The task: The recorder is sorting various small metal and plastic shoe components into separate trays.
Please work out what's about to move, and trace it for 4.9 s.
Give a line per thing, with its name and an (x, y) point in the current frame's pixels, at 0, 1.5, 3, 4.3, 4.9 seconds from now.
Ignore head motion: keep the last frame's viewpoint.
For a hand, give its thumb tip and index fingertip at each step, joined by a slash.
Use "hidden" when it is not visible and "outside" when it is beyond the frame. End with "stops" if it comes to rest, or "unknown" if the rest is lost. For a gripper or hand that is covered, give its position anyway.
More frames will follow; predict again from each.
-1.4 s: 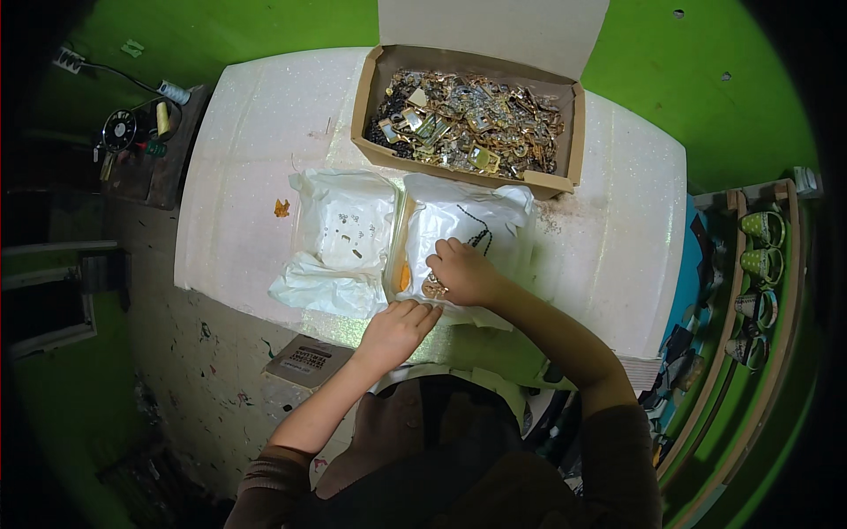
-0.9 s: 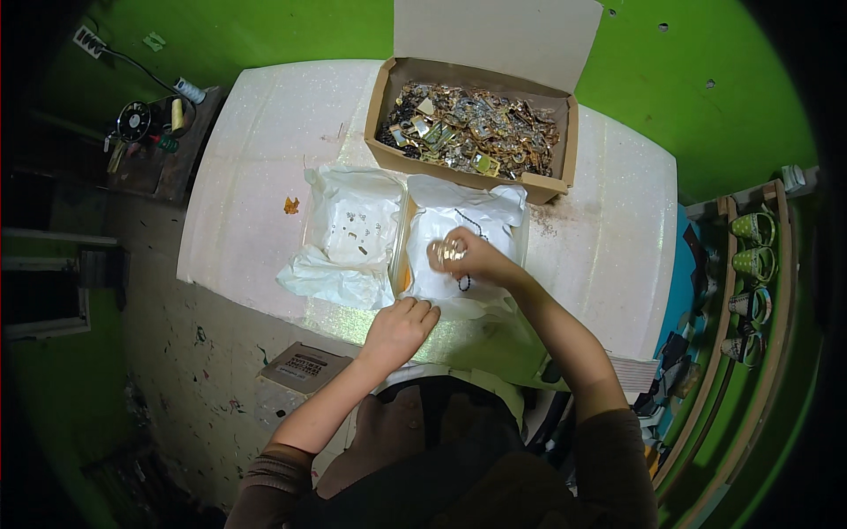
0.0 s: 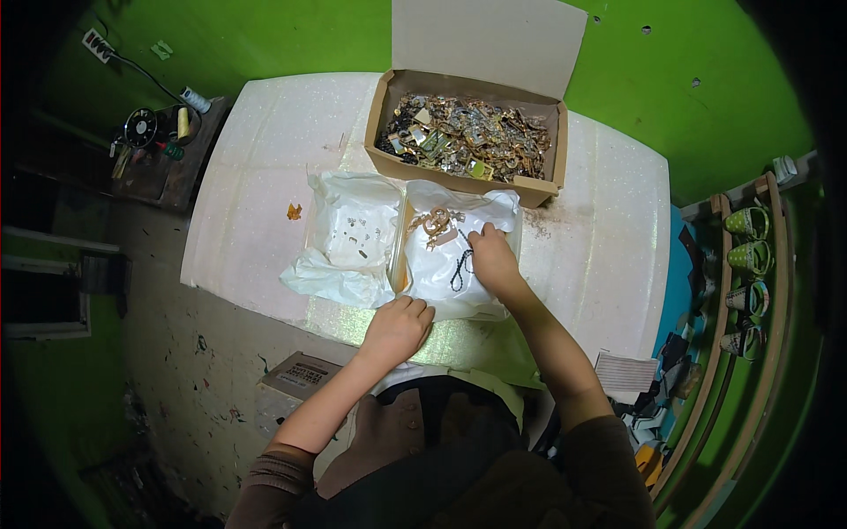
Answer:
black cord: (462, 266) (442, 296) (456, 290) stops
left hand: (426, 326)/(428, 311) (421, 324)/(431, 305) (433, 203)/(439, 186) (448, 116)/(447, 103) (438, 108)/(438, 102)
right hand: (475, 253)/(474, 241) (454, 300)/(442, 291) (526, 173)/(528, 150) (467, 135)/(469, 111) (478, 127)/(480, 109)

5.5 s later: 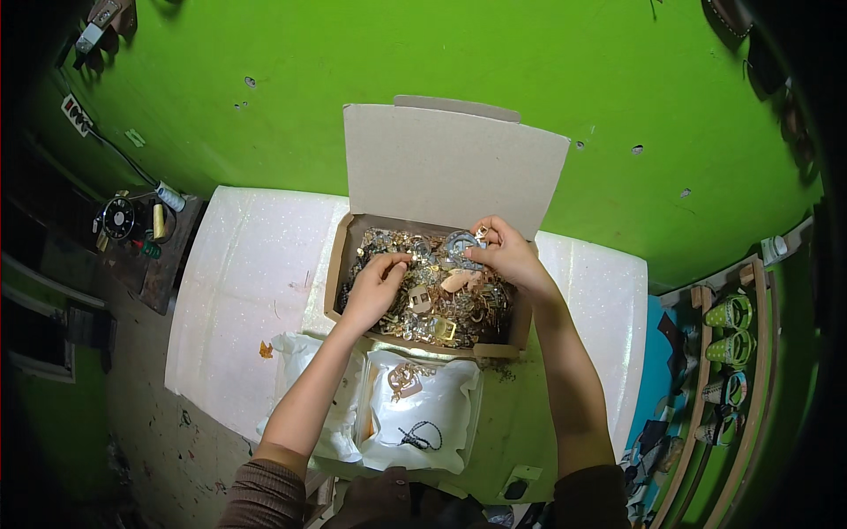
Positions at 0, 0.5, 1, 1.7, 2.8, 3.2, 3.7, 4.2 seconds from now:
silver ring buckle: (459, 247) (449, 257) (423, 268) (357, 348) (269, 372) (278, 376) (289, 380) (297, 384)
short gold chain trim: hidden hidden hidden hidden (308, 396) (316, 405) (328, 416) (331, 416)
leaf-shaped ornament with tan backing: (459, 280) (445, 295) (421, 299) (362, 378) (273, 397) (279, 400) (286, 405) (291, 409)
left hand: (402, 266)/(407, 259) (402, 265)/(419, 265) (406, 257)/(436, 249) (335, 332)/(362, 312) (255, 357)/(276, 345) unknown
right hand: (467, 252)/(473, 233) (456, 263)/(461, 249) (431, 269)/(438, 242) (412, 346)/(390, 330) (336, 382)/(337, 372) (337, 387)/(340, 379) (328, 385)/(335, 375) (327, 387)/(333, 379)

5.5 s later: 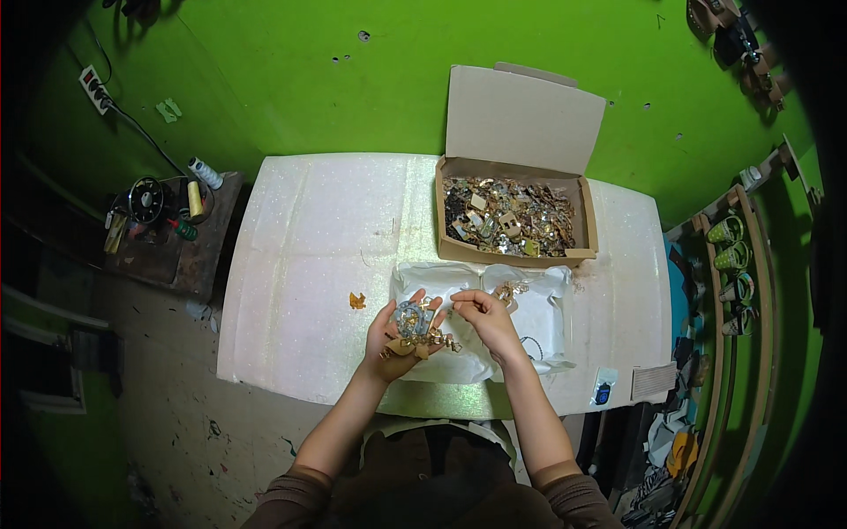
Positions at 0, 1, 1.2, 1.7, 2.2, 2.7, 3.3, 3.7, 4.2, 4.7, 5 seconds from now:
silver ring buckle: (410, 317) (418, 323) (420, 323) (453, 296) (473, 298) (454, 288) (525, 293) (527, 296) (530, 299) stops
small gold jeweled ornament: hidden hidden hidden (419, 318) (389, 308) (380, 310) (370, 313) (368, 306) (371, 322) (366, 305) (381, 309)
square gray gem ornament with tan backing: hidden hidden hidden (434, 315) (403, 306) (394, 308) (384, 310) (379, 303) (381, 317) (376, 302) (392, 307)
shiny gold link trim: hidden hidden hidden (441, 339) (416, 323) (409, 325) (401, 327) (391, 319) (392, 331) (392, 315) (408, 324)
leaf-shaped ornament with tan backing: (408, 348) (415, 350) (415, 350) (420, 345) (396, 336) (388, 338) (379, 341) (381, 335) (386, 348) (379, 333) (388, 337)
left hand: (395, 303)/(423, 292) (407, 308)/(437, 305) (412, 313)/(434, 308) (414, 308)/(436, 294) (379, 299)/(394, 278) unknown
right hand: (458, 305)/(453, 300) (418, 301)/(420, 298) (416, 303)/(419, 303) (460, 275)/(459, 277) (484, 282)/(483, 284) (467, 279)/(469, 275) (538, 280)/(534, 279) (530, 305)/(534, 302) (506, 308)/(508, 300) (443, 328)/(443, 325) (444, 332)/(447, 328)

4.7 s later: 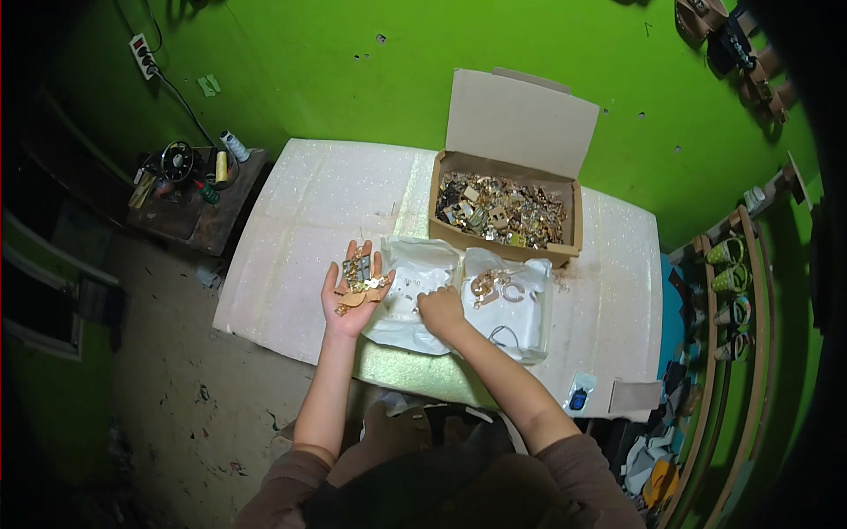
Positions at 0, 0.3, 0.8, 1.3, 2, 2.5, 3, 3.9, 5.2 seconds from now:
short gold chain trim: (422, 315) (422, 313) (420, 310) (460, 317) (503, 288) hidden hidden hidden hidden
small gold jeweled ornament: (351, 270) (364, 278) (361, 271) (377, 279) (427, 281) (427, 300) (413, 291) (507, 284) hidden
square gray gem ornament with tan backing: (360, 268) (372, 276) (367, 272) (386, 279) (443, 279) hidden hidden (410, 284) (400, 286)
shiny gold link trim: (373, 283) (387, 294) (383, 292) (395, 298) (448, 296) (446, 311) (433, 308) (413, 301) (411, 309)
leaf-shaped ornament with tan backing: (359, 298) (367, 303) (362, 298) (376, 307) (431, 308) (429, 322) (414, 322) (403, 314) (400, 317)
left hand: (336, 265)/(352, 245) (352, 266)/(370, 251) (352, 259)/(374, 248) (366, 268)/(387, 255) (413, 272)/(431, 255) (405, 284)/(439, 276) (400, 288)/(424, 277) (390, 280)/(403, 259) (391, 281)/(408, 265)
right hand: (423, 310)/(424, 309) (426, 317)/(429, 315) (424, 315)/(428, 312) (463, 305)/(463, 307) (514, 296)/(509, 282) (447, 293)/(437, 287) (424, 287)/(416, 281) (513, 289)/(516, 289) (415, 275)/(421, 279)

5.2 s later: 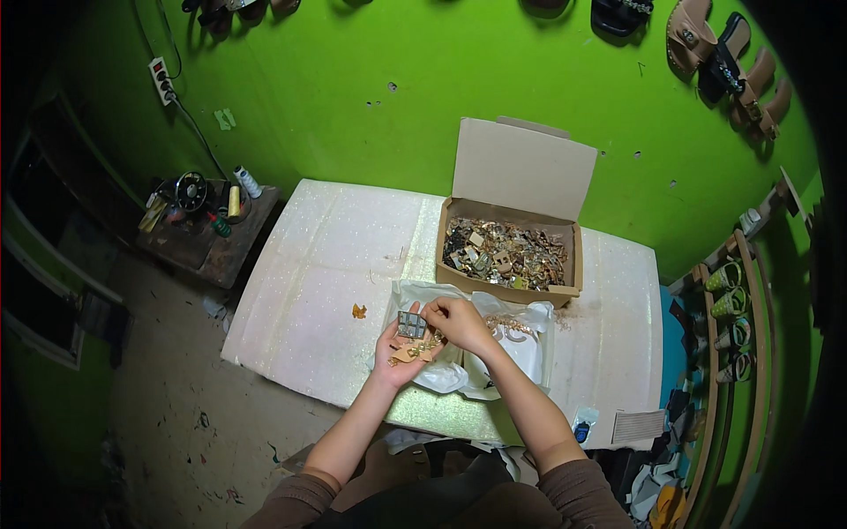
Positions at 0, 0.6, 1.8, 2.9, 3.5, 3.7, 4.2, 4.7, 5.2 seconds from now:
square gray gem ornament with tan backing: (412, 325) (404, 328) (460, 326) hidden (525, 335) stops
shiny gold link trim: (421, 346) (411, 344) (407, 348) (421, 346) (411, 335) (417, 316) (506, 321) (511, 325) hidden
leaf-shaped ornament with tan backing: (410, 354) (405, 349) (394, 353) (411, 355) (402, 347) (401, 346) (393, 342) (444, 352) (465, 359)
left hand: (402, 320)/(419, 305) (404, 313)/(423, 300) (393, 316)/(408, 303) (401, 319)/(409, 302) (392, 311)/(408, 295) (392, 311)/(409, 296) (386, 311)/(398, 294) (435, 320)/(446, 303) (451, 331)/(460, 313)
right hand: (426, 314)/(431, 318) (420, 327)/(428, 321) (469, 335)/(474, 332) (496, 333)/(498, 329) (433, 341)/(426, 331) (434, 325)/(432, 317) (516, 324)/(516, 319) (522, 320)/(522, 320) (508, 356)/(503, 339)

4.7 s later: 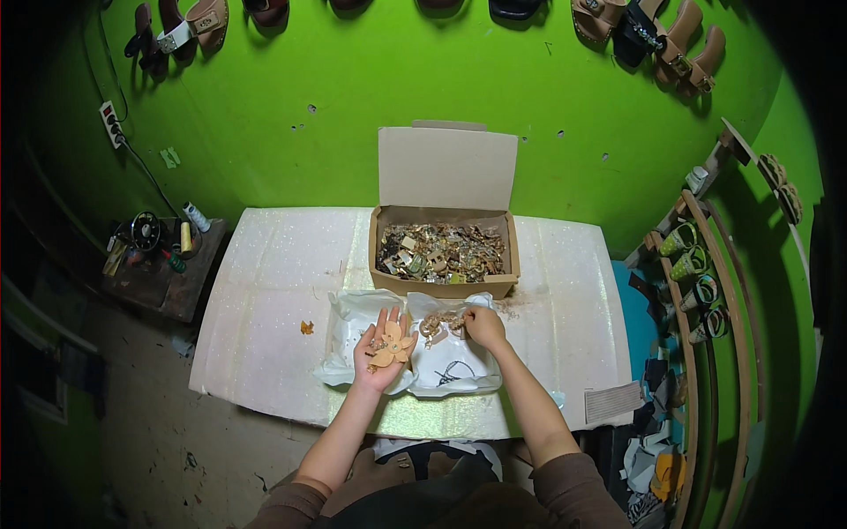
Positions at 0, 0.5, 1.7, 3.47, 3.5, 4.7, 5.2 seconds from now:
leaf-shaped ornament with tan backing: (388, 356) (411, 361) (351, 342) (438, 331) (437, 330) (428, 327) (428, 327)
slender gold rhinestone trim: hidden hidden (349, 357) (348, 347) (349, 347) (358, 339) (358, 336)
left hand: (374, 326)/(383, 309) (391, 334)/(398, 316) (341, 327)/(353, 312) (347, 320)/(360, 307) (347, 320)/(359, 307) stops
right hand: (467, 316)/(468, 316) (449, 351)/(442, 335) (373, 336)/(367, 330) (446, 339)/(445, 335) (444, 339)/(442, 336) (378, 340)/(378, 334) (382, 337)/(378, 332)

